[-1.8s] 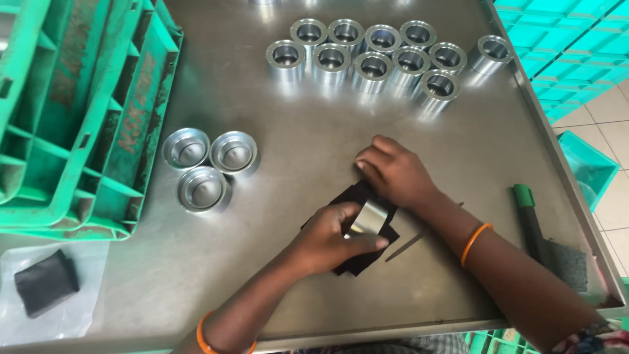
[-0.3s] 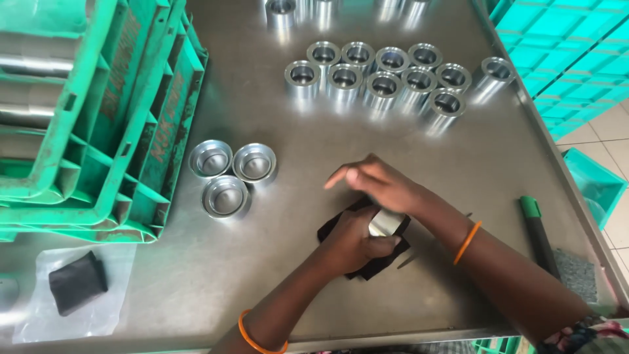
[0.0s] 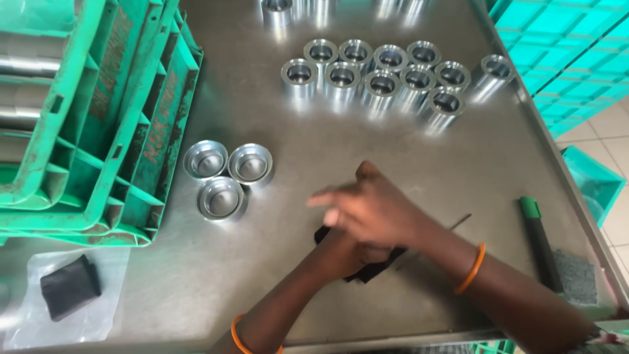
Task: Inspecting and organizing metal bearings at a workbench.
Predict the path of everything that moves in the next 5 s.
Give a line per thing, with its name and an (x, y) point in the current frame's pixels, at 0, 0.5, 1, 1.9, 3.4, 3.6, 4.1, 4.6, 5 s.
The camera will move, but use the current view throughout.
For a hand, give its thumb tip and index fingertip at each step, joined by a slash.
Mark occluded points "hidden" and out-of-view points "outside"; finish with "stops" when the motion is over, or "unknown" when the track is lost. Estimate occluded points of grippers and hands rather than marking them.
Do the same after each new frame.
shiny metal bearing ring: (381, 229) (381, 234) (357, 193) (373, 202) (340, 187) (336, 197) (333, 211) (290, 181) (271, 189)
shiny metal bearing ring: (443, 106) (443, 106) (443, 106) (443, 106) (443, 106) (443, 106) (443, 106) (430, 122) (372, 209)
left hand: (383, 252)/(386, 237) (390, 255)/(389, 235) (367, 224)/(369, 198) (380, 227)/(372, 203) (307, 180)/(337, 178) (296, 177)/(346, 181) (327, 192)/(325, 160) (309, 197)/(302, 160) (367, 221)/(368, 213)
right hand: (328, 228)/(312, 205) (347, 193)/(335, 189) (376, 184)/(355, 174) (369, 205)/(361, 180) (366, 196)/(349, 184) (357, 222)/(345, 193) (364, 263)/(338, 230) (418, 141)/(407, 116) (376, 194)/(362, 178)

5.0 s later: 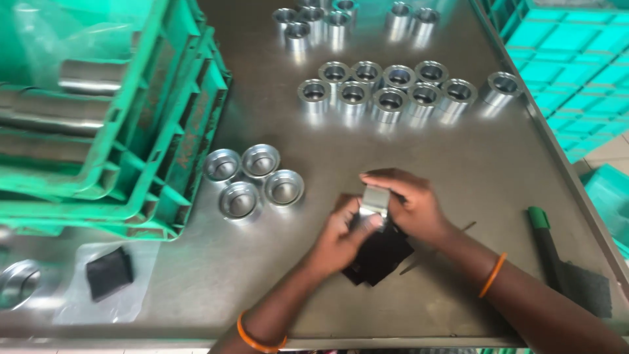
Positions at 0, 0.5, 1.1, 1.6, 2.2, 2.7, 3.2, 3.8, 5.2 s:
shiny metal bearing ring: (374, 204) (386, 199) (390, 203) (392, 204) (388, 212) (379, 231) (386, 237) (385, 236) (376, 232)
dark green abrasive pad: (414, 195) (414, 195) (414, 195) (414, 195) (401, 192) (416, 196) hidden hidden hidden
left hand: (373, 218)/(374, 211) (391, 229)/(388, 210) (393, 233)/(389, 215) (395, 241)/(389, 210) (396, 251)/(387, 230) (391, 259)/(382, 232) (385, 258)/(383, 246) (391, 257)/(387, 227) (381, 259)/(386, 218)
right hand: (383, 193)/(368, 177) (385, 199)/(373, 176) (384, 201)/(376, 180) (376, 211)/(374, 184) (403, 197)/(379, 177) (401, 155)/(379, 156) (335, 215)/(323, 213) (351, 181)/(330, 194) (351, 188)/(377, 204)

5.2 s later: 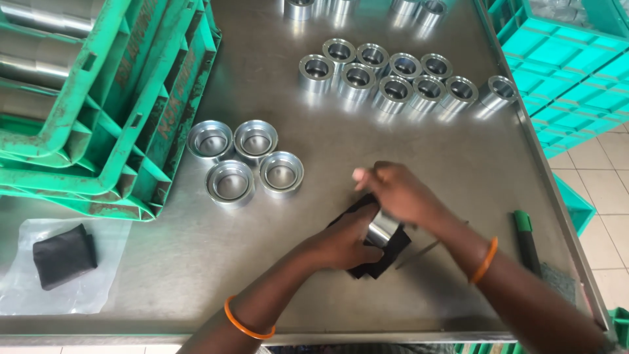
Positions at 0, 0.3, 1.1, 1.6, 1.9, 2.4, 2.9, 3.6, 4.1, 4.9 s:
shiny metal bearing ring: (381, 228) (379, 236) (389, 226) (383, 227) (383, 225) (380, 192) (386, 195) (387, 197) (378, 196) (355, 208)
left hand: (382, 256)/(388, 212) (381, 263)/(390, 228) (393, 263)/(400, 224) (380, 257)/(388, 218) (381, 258)/(390, 213) (382, 226)/(386, 204) (387, 223)/(392, 203) (394, 223)/(392, 203) (383, 215)/(383, 200) (335, 166)/(368, 170)
right hand: (354, 177)/(376, 196) (336, 213)/(356, 203) (374, 154)/(367, 180) (366, 167)/(367, 202) (356, 172)/(371, 199) (413, 166)/(391, 163) (395, 192)/(386, 162) (381, 206)/(371, 186) (397, 187)/(386, 162) (359, 253)/(351, 202)

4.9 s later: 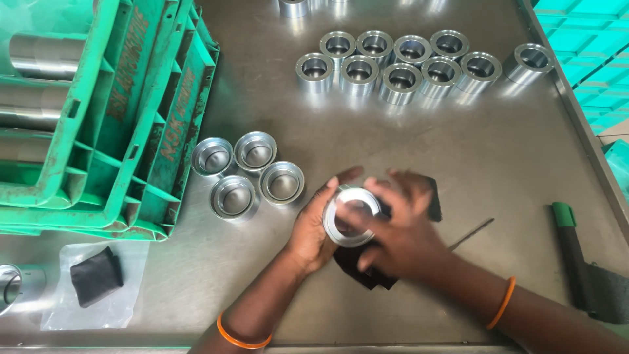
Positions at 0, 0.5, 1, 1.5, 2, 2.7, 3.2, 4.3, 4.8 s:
shiny metal bearing ring: (352, 216) (325, 203) (282, 186) stops
shiny metal bearing ring: (401, 84) (395, 90) (380, 204) (388, 206) (389, 209) (391, 214) (394, 221) (355, 195) (266, 274)
left hand: (322, 177)/(363, 175) (340, 220)/(341, 175) (383, 234)/(381, 213) (391, 236)/(385, 213) (395, 239)/(391, 218) (393, 246)/(392, 226) (403, 251)/(394, 234) (361, 243)/(345, 222) (263, 319)/(260, 289)
right hand: (351, 267)/(344, 212) (379, 126)/(382, 88) (386, 189)/(371, 177) (384, 205)/(374, 177) (393, 201)/(380, 170) (389, 206)/(376, 178) (382, 183)/(385, 164) (387, 192)/(391, 165) (394, 175)/(397, 159)

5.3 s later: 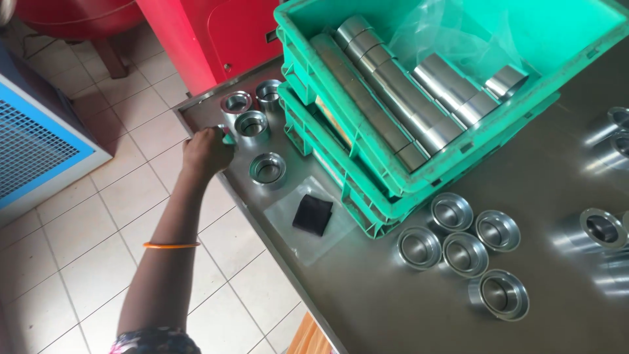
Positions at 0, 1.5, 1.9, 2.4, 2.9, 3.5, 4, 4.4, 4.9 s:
shiny metal bearing ring: hidden (600, 315) outside outside outside outside outside (546, 347) outside
left hand: (234, 144)/(228, 138) (282, 165)/(285, 156) outside/(553, 345) outside outside outside outside (526, 304)/(556, 333) (533, 300)/(578, 328)

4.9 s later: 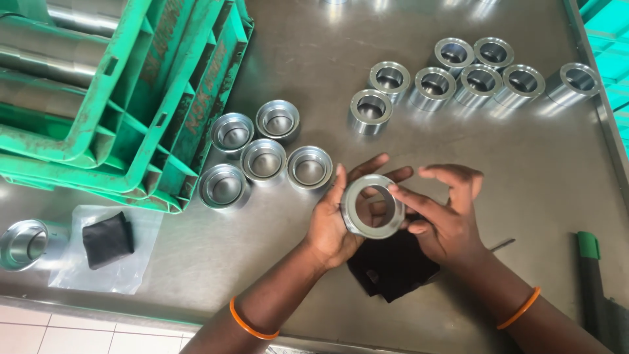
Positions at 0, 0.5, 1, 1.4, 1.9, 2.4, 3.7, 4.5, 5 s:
shiny metal bearing ring: (372, 206) (374, 224) (396, 216) (387, 206) (389, 205) (388, 208) (370, 197) (357, 202) (311, 177)
shiny metal bearing ring: (371, 111) (371, 111) (371, 111) (371, 111) (371, 111) (371, 111) (371, 111) (371, 111) (370, 127)
left hand: (332, 164)/(380, 156) (397, 242)/(381, 175) (394, 241)/(408, 180) (388, 228)/(398, 168) (388, 236)/(404, 168) (384, 238)/(399, 174) (375, 232)/(376, 164) (377, 231)/(369, 167) (336, 203)/(314, 155)
right hand: (403, 230)/(395, 190) (420, 192)/(367, 200) (427, 180)/(371, 198) (430, 174)/(382, 163) (434, 174)/(385, 164) (420, 181)/(388, 179) (410, 184)/(383, 171) (397, 183)/(387, 172) (369, 150)/(371, 131)

